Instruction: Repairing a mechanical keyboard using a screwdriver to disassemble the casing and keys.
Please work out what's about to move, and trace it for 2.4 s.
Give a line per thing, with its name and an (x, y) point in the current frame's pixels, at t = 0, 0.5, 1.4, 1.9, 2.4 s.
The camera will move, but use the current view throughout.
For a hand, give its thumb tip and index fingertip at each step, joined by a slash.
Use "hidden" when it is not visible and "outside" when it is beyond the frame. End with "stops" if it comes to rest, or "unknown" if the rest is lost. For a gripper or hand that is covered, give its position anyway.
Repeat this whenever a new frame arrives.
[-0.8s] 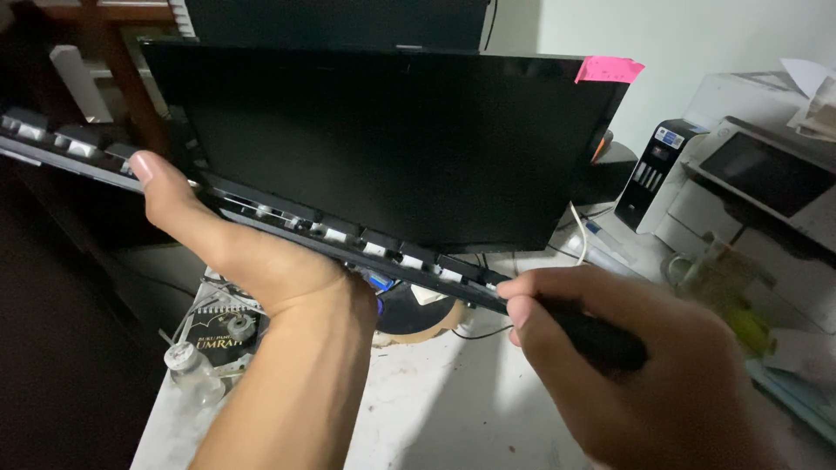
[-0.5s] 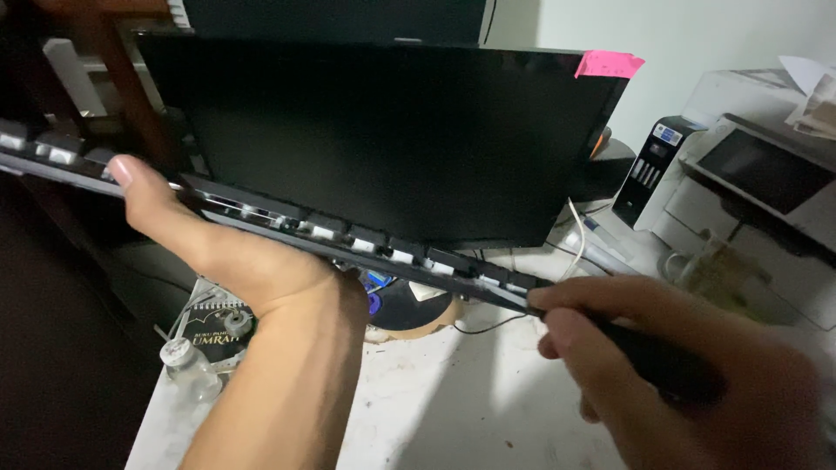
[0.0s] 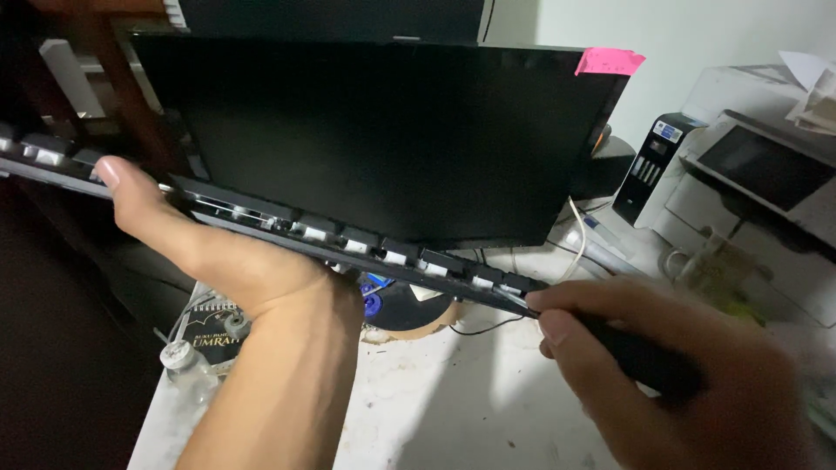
black-handled screwdriver: (596, 334) (610, 322) (618, 322) (618, 316) (600, 310)
left hand: (106, 168)/(224, 131) (94, 175)/(193, 131) (101, 180)/(166, 124) (89, 172)/(191, 120) (86, 176)/(177, 126)
right hand: (568, 331)/(561, 305) (584, 315)/(581, 308) (577, 304)/(576, 298) (575, 305)/(576, 295) (568, 302)/(567, 290)

